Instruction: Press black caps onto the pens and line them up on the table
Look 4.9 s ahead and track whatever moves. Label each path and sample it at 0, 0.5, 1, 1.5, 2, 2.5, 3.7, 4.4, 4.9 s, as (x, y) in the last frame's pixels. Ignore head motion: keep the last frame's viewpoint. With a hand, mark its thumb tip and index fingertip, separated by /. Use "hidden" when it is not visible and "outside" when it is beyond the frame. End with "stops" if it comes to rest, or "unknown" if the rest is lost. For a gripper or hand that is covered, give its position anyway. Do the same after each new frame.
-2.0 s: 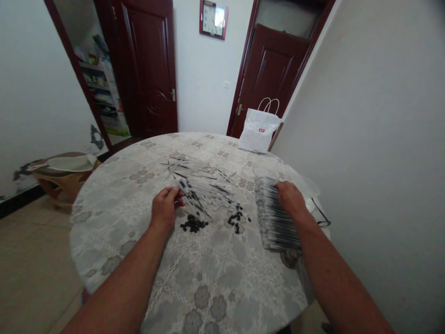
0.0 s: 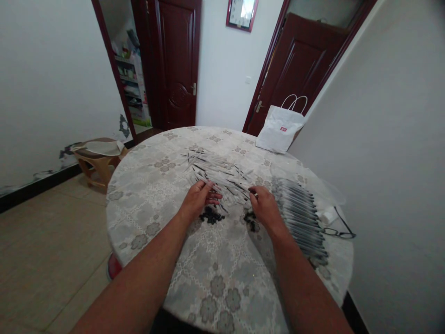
clear pen barrel: (208, 186) (210, 186) (211, 186) (210, 187) (211, 188) (215, 192) (205, 184) (205, 185) (216, 191)
thin pen refill: hidden hidden (240, 195) (228, 196) (226, 195) (229, 198) hidden hidden hidden
small black pen tip: hidden hidden hidden hidden hidden hidden hidden (224, 212) (231, 197)
left hand: (215, 183)/(214, 187) (217, 185)/(215, 186) (218, 187)/(216, 188) (216, 185)/(215, 189) (221, 189)/(218, 189) (227, 198)/(225, 196) (212, 183)/(211, 185) (213, 184)/(213, 185) (224, 193)/(224, 190)
right hand: (251, 195)/(247, 191) (251, 199)/(252, 201) (251, 201)/(250, 201) (236, 202)/(235, 203) (235, 202)/(231, 202) (236, 198)/(235, 199) (248, 209)/(248, 210) (226, 214)/(224, 214) (232, 200)/(233, 197)

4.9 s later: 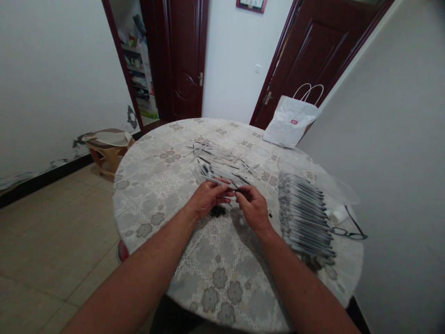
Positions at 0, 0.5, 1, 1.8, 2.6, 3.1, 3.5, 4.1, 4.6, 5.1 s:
left hand: (229, 186)/(229, 184) (232, 189)/(232, 187) (235, 193)/(235, 191) (234, 194)/(235, 193) (232, 194)/(231, 192) (232, 194)/(230, 192) (232, 194)/(230, 192) (231, 193)/(228, 191) (229, 194)/(228, 192) (226, 191)/(225, 189)
right hand: (237, 193)/(238, 191) (238, 194)/(238, 192) (245, 193)/(240, 199) (241, 200)/(239, 199) (239, 199)/(237, 199) (237, 198)/(235, 199) (237, 198)/(235, 202) (237, 196)/(234, 203) (237, 198)/(234, 203) (236, 198)/(232, 196)

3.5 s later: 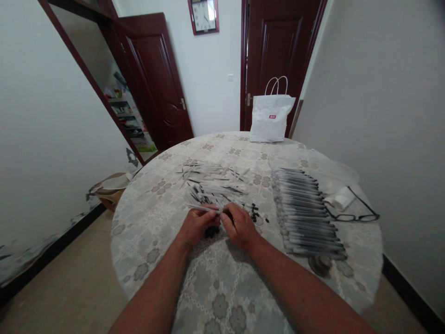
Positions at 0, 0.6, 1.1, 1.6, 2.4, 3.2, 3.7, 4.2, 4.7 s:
clear pen barrel: (207, 210) (208, 210) (206, 209) (208, 208) (231, 182) (236, 200) (231, 210) (229, 210) (220, 212)
left hand: (216, 213)/(217, 210) (216, 212)/(216, 209) (215, 213)/(215, 211) (211, 212)/(212, 208) (216, 205)/(218, 202) (227, 214)/(230, 210) (215, 213)/(218, 210) (214, 214)/(217, 210) (207, 207)/(210, 206)
right hand: (223, 215)/(223, 219) (223, 213)/(223, 221) (222, 215)/(222, 221) (221, 216)/(219, 214) (242, 192)/(243, 191) (251, 208)/(251, 206) (250, 214)/(249, 211) (250, 214)/(249, 211) (241, 221)/(239, 217)

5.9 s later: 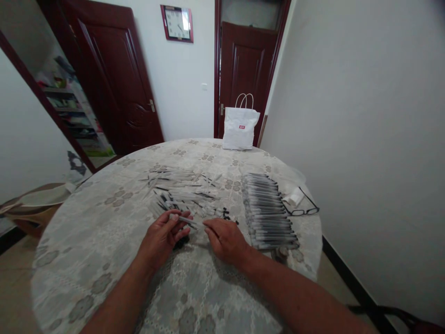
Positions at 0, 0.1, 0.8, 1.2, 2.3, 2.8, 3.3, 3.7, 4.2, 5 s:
clear pen barrel: (190, 222) (190, 223) (194, 228) (218, 219) hidden hidden hidden hidden hidden hidden
clear pen barrel: hidden hidden hidden hidden hidden (151, 219) (167, 220) (152, 222) stops
thin pen refill: hidden hidden hidden hidden hidden hidden hidden (190, 227) (192, 215) (171, 212)
left hand: (181, 216)/(179, 214) (181, 217)/(180, 215) (189, 224)/(189, 220) (192, 228)/(192, 226) (156, 217)/(158, 216) (155, 218)/(158, 216) (173, 220)/(177, 218) (153, 216)/(155, 219) (157, 216)/(159, 219) (164, 224)/(170, 224)
right hand: (207, 231)/(201, 227) (208, 231)/(202, 228) (204, 236)/(199, 236) (229, 222)/(227, 221) (221, 201)/(221, 198) (218, 205)/(218, 204) (186, 220)/(184, 218) (197, 229)/(200, 227) (202, 219)/(202, 219) (184, 222)/(185, 211)

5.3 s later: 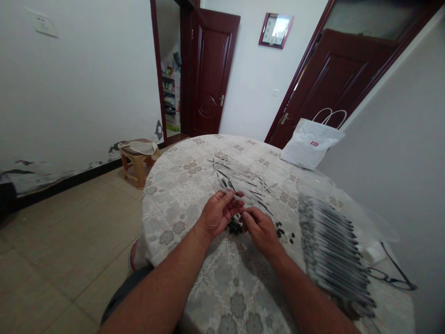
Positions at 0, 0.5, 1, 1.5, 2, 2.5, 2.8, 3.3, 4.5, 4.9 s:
clear pen barrel: (229, 193) (221, 189) (229, 195) (225, 192) (216, 190) (217, 191) (217, 191) (223, 195) (232, 201) (233, 204)
thin pen refill: (235, 196) (244, 201) (245, 204) hidden hidden hidden hidden hidden hidden hidden
small black pen tip: hidden hidden hidden hidden hidden hidden (245, 226) (253, 206) (248, 207) (249, 212)
left hand: (234, 194)/(232, 194) (224, 186)/(222, 190) (235, 193)/(233, 196) (230, 192)/(230, 195) (223, 189)/(222, 192) (225, 190)/(223, 192) (226, 190)/(223, 192) (235, 196)/(231, 196) (243, 203)/(239, 201) (245, 206)/(241, 205)
right hand: (245, 213)/(241, 220) (264, 211)/(262, 219) (259, 210)/(255, 218) (251, 212)/(251, 217) (243, 228)/(242, 228) (246, 222)/(245, 224) (248, 225)/(247, 227) (256, 205)/(252, 205) (249, 211)/(249, 207) (253, 209)/(248, 214)

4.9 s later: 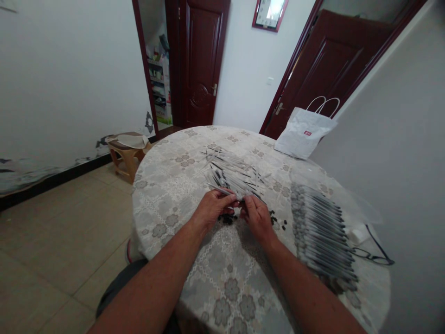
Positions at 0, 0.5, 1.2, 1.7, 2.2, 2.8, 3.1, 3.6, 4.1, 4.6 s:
clear pen barrel: (226, 195) (226, 195) (227, 194) (227, 195) (228, 196) (227, 192) (242, 187) (252, 197) (251, 201) (266, 193)
left hand: (237, 196)/(234, 196) (237, 197)/(234, 197) (237, 196)/(233, 196) (238, 197)/(234, 198) (238, 196)/(235, 198) (238, 196)/(235, 200) (229, 190)/(231, 192) (233, 200)/(235, 198) (237, 202)/(238, 199) (240, 204)/(237, 199)
right hand: (246, 200)/(241, 205) (246, 201)/(242, 209) (243, 204)/(242, 203) (243, 204)/(242, 204) (244, 203)/(242, 209) (243, 202)/(241, 204) (254, 195)/(252, 197) (269, 204)/(267, 202) (268, 206)/(264, 202) (283, 204)/(278, 199)

